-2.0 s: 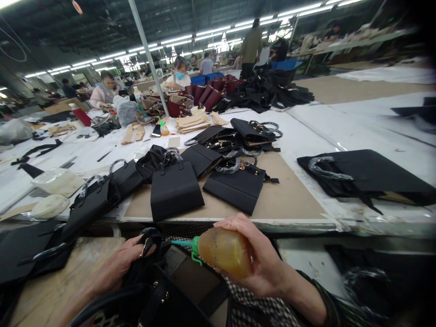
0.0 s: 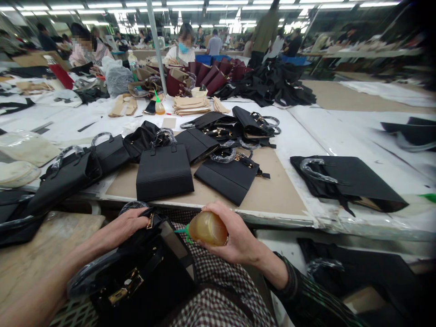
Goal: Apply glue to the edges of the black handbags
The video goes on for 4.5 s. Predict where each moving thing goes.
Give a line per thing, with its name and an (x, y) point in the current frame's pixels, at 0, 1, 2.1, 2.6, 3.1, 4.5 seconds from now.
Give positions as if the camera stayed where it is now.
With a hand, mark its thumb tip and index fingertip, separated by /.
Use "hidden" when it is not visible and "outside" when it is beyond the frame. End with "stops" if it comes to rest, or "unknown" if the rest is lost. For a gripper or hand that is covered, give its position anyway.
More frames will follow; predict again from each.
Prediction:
amber glue bottle with green nozzle: (207, 229) (212, 241) (214, 242) (218, 231) (207, 223) (279, 189)
black handbag with gold clasp: (143, 277) (145, 280) (143, 284) (135, 273) (128, 266) (136, 254)
left hand: (153, 221)/(147, 227) (155, 223)/(150, 228) (156, 227)/(152, 233) (140, 227)/(142, 228) (134, 260)/(139, 252) (138, 247)/(145, 241)
right hand: (199, 245)/(202, 211) (208, 255)/(204, 228) (207, 258)/(207, 228) (214, 238)/(216, 215) (200, 230)/(206, 209) (269, 192)/(283, 183)

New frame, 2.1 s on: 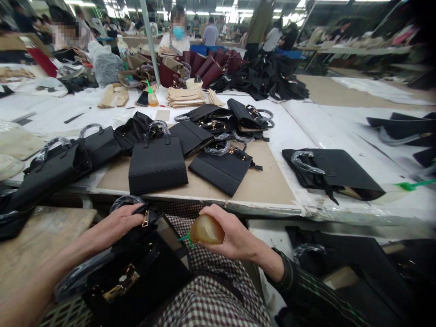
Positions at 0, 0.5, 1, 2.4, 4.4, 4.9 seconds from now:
amber glue bottle with green nozzle: (206, 231) (211, 220) (200, 214) (270, 180) (275, 179) (216, 222)
black handbag with gold clasp: (136, 272) (128, 262) (121, 256) (129, 245) (126, 243) (122, 249)
left hand: (148, 218)/(145, 224) (132, 218)/(135, 219) (127, 251)/(133, 243) (131, 238)/(138, 232) (121, 233)/(124, 227) (126, 244)/(129, 236)
right hand: (200, 246)/(200, 217) (207, 226)/(209, 205) (194, 220)/(200, 200) (261, 183)/(274, 174) (270, 181)/(274, 170) (216, 235)/(215, 211)

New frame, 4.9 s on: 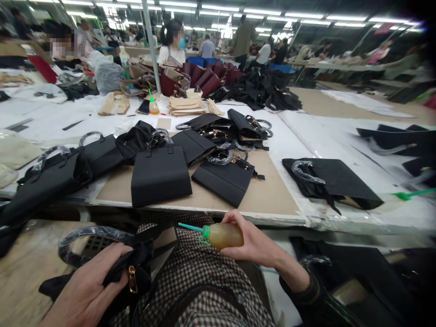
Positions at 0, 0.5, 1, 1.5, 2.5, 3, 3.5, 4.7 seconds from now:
amber glue bottle with green nozzle: (223, 236) (207, 223) (197, 219) (196, 221) (202, 230) (204, 236) (206, 235) (209, 256)
black handbag with gold clasp: (126, 271) (121, 268) (123, 265) (125, 265) (130, 273) (135, 276) (131, 273) (131, 276)
left hand: (130, 265)/(133, 254) (135, 254)/(136, 254) (139, 250)/(140, 255) (142, 253)/(142, 258) (141, 290)/(149, 279) (143, 290)/(151, 281) (138, 285)/(143, 273) (138, 272)/(139, 264)
right hand: (224, 251)/(222, 225) (202, 230)/(208, 211) (190, 226)/(194, 205) (189, 231)/(190, 210) (196, 237)/(198, 218) (199, 239)/(201, 226) (202, 235)/(203, 226) (208, 250)/(205, 244)

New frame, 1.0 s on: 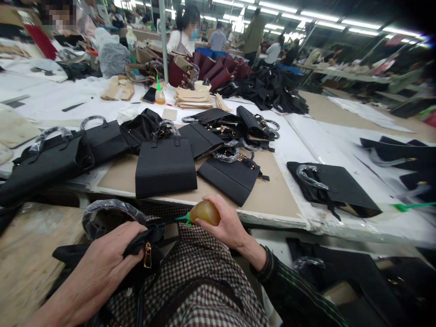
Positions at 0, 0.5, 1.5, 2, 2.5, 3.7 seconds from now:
amber glue bottle with green nozzle: (204, 214) (202, 217) (208, 225) (209, 232) (212, 231) (216, 252)
black handbag with gold clasp: (129, 256) (132, 256) (136, 264) (141, 268) (136, 264) (137, 267)
left hand: (146, 242)/(146, 247) (150, 245)/(149, 250) (148, 282)/(155, 271) (149, 282)/(157, 273) (143, 276)/(148, 264) (145, 264)/(144, 256)
right hand: (197, 221)/(201, 200) (195, 226)/(197, 205) (202, 233)/(204, 213) (205, 234)/(206, 222) (207, 230)/(208, 221) (216, 246)/(211, 240)

